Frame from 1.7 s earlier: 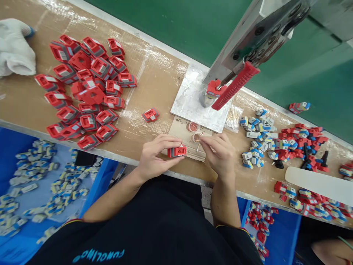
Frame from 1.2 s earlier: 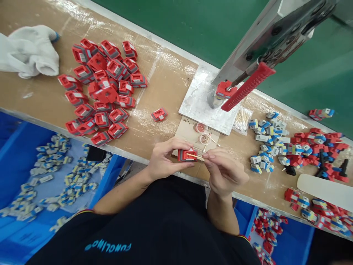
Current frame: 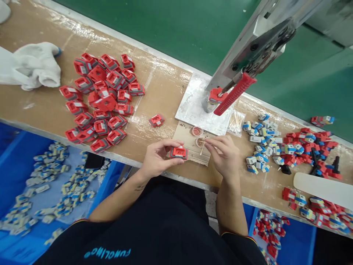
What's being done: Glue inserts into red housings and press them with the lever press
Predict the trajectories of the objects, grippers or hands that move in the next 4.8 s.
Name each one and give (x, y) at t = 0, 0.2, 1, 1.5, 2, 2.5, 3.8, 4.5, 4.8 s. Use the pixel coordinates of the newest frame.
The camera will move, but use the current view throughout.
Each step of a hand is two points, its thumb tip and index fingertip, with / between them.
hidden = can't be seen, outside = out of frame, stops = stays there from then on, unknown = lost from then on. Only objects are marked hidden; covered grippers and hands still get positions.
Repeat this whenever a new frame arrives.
red housing with fitted insert: (216, 95) (216, 95) (216, 95) (216, 95) (216, 95) (216, 95) (216, 95) (216, 95) (223, 97)
red plastic housing: (179, 153) (176, 153) (192, 154) (188, 151) (189, 151) (187, 151) (164, 129) (147, 116) (183, 94)
white and blue insert: hidden hidden (229, 165) (214, 163) (199, 160) (193, 156) (167, 141) (155, 124) (188, 97)
left hand: (187, 163)/(182, 148) (185, 162)/(178, 147) (198, 161)/(195, 148) (192, 160)/(192, 145) (194, 168)/(197, 145) (190, 157)/(197, 147) (172, 146)/(165, 124) (153, 119)/(145, 102) (191, 105)/(183, 86)
right hand: (207, 143)/(204, 142) (234, 150)/(235, 141) (222, 166)/(230, 152) (213, 167)/(217, 155) (197, 165)/(201, 161) (194, 163)/(190, 155) (212, 139)/(220, 124) (273, 81)/(271, 82) (219, 103)/(223, 99)

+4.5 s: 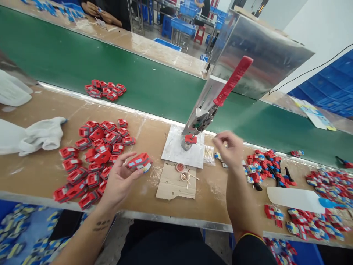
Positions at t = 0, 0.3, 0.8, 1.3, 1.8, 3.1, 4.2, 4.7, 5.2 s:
red press lever handle: (234, 80) (234, 80) (234, 80) (234, 80) (206, 150) (195, 141) stops
red housing with fitted insert: (190, 139) (193, 138) (214, 126) (252, 138) stops
red plastic housing: (138, 161) (166, 140) (189, 137) (191, 137) (190, 137) stops
white and blue insert: (146, 167) (168, 145) hidden hidden hidden hidden hidden hidden hidden
bunch of red housings: (105, 90) (105, 90) (105, 90) (105, 90) (105, 90) (144, 97) (136, 116) (140, 142) (144, 146)
red plastic housing: hidden hidden hidden hidden hidden hidden (168, 101) (168, 101) (177, 105)
left hand: (145, 165)/(138, 152) (170, 150)/(164, 137) (188, 143)/(188, 134) (188, 143)/(190, 136) (189, 142)/(190, 135) (149, 97)/(145, 91) (153, 112)/(152, 105) (150, 140)/(155, 136) (179, 107)/(180, 103)
right hand: (209, 134)/(211, 133) (191, 142)/(194, 138) (211, 127)/(212, 123) (244, 95)/(252, 67) (207, 142)/(204, 142) unknown

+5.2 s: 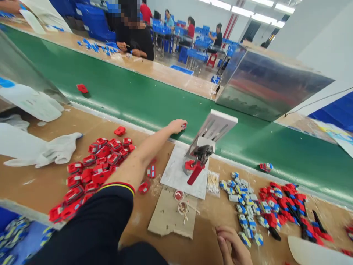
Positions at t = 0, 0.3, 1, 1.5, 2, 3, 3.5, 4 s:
wooden cotton swab: (192, 208) (192, 208) (182, 205) (178, 231) (177, 227) (188, 210) (175, 229) (191, 209)
red plastic housing: (183, 126) (158, 150) (154, 218) (165, 233) (165, 232) (163, 222) (162, 225) (161, 221)
left hand: (185, 128)/(187, 124) (166, 155)/(163, 141) (163, 229)/(161, 206) (175, 244)/(172, 223) (175, 241)/(173, 222) (170, 229)/(169, 216) (170, 230)/(170, 219) (168, 226)/(167, 215)
right hand: (218, 232)/(215, 237) (190, 225)/(190, 216) (184, 208)/(182, 210) (185, 233)/(186, 233) (182, 231)/(182, 231) (190, 222)/(187, 224) (182, 226)/(178, 229) (195, 216)/(191, 217)

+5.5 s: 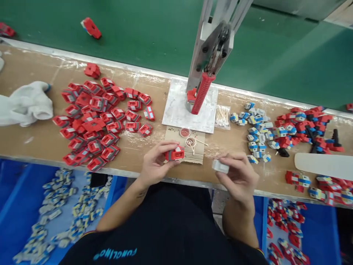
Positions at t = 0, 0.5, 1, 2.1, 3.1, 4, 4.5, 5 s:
red press lever handle: (202, 93) (202, 93) (202, 93) (202, 93) hidden outside outside (217, 101)
red plastic housing: (191, 95) (191, 95) (191, 95) (191, 95) (191, 95) (239, 72) (273, 87) (273, 87)
white and blue insert: hidden hidden hidden hidden hidden (244, 73) (282, 84) (282, 84)
red plastic housing: (175, 154) (174, 160) (176, 162) (168, 179) (107, 163) (134, 121) (190, 86) (194, 91)
white and blue insert: (221, 166) (197, 163) (189, 163) (176, 185) (130, 161) (149, 130) hidden hidden
left hand: (181, 162)/(178, 148) (181, 169)/(178, 152) (184, 172)/(185, 150) (188, 192)/(186, 177) (126, 167)/(122, 149) (151, 131)/(142, 117) (191, 100)/(194, 86) (196, 102)/(201, 91)
right hand: (218, 167)/(220, 159) (191, 169)/(194, 159) (181, 174)/(184, 158) (174, 189)/(168, 166) unknown

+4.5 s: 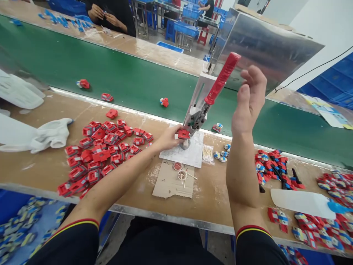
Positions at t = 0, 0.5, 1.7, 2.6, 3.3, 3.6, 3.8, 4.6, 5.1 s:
red press lever handle: (222, 79) (199, 148) (192, 140) stops
wooden cotton swab: (190, 175) (190, 175) (190, 175) (184, 177) (187, 178) (180, 192) (179, 191) (175, 192) (175, 189)
red plastic housing: (107, 97) (107, 97) (107, 97) (143, 106) (162, 188) stops
left hand: (184, 141)/(186, 132) (187, 143)/(191, 136) (188, 145)/(191, 137) (144, 110)/(140, 99) (172, 197)/(167, 184) (175, 199)/(169, 186) (175, 199)/(169, 187) (175, 197)/(169, 186) (173, 195)/(168, 186)
right hand: (239, 90)/(246, 72) (197, 149)/(190, 150) (181, 150)/(194, 158) (182, 181)/(180, 181) (189, 179)/(190, 180) (181, 191)/(184, 193) (180, 191)/(183, 192) (177, 194)/(179, 194) (178, 192)/(177, 193)

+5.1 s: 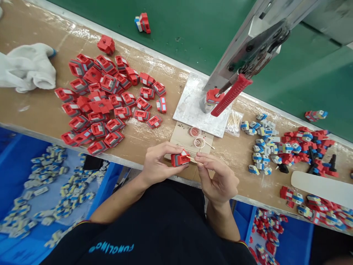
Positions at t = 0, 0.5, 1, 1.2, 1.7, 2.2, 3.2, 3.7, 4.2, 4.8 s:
wooden cotton swab: (192, 158) (206, 145) (196, 159) (193, 161) (195, 157) (200, 145) (209, 145) stops
red plastic housing: (180, 158) (176, 155) (181, 154) (181, 156) (180, 155) (171, 145) (200, 162) (193, 164) (184, 170) (121, 149)
white and blue insert: hidden hidden hidden hidden hidden hidden (226, 158) (201, 165) (195, 171) (142, 146)
left hand: (189, 164)/(184, 153) (185, 159)/(180, 150) (190, 161)/(185, 150) (190, 162)/(186, 151) (189, 162)/(185, 151) (175, 152)/(169, 140) (193, 151)/(203, 144) (192, 150)/(194, 154) (205, 189)/(193, 159) (152, 154)/(140, 140)
right hand: (197, 163)/(198, 166) (206, 144)/(203, 147) (207, 160)/(210, 163) (199, 160)/(202, 163) (201, 159)/(203, 163) (203, 150)/(202, 146) (230, 167)/(228, 159) (194, 172)/(203, 170) (191, 174)/(194, 174) (232, 139)/(224, 126)

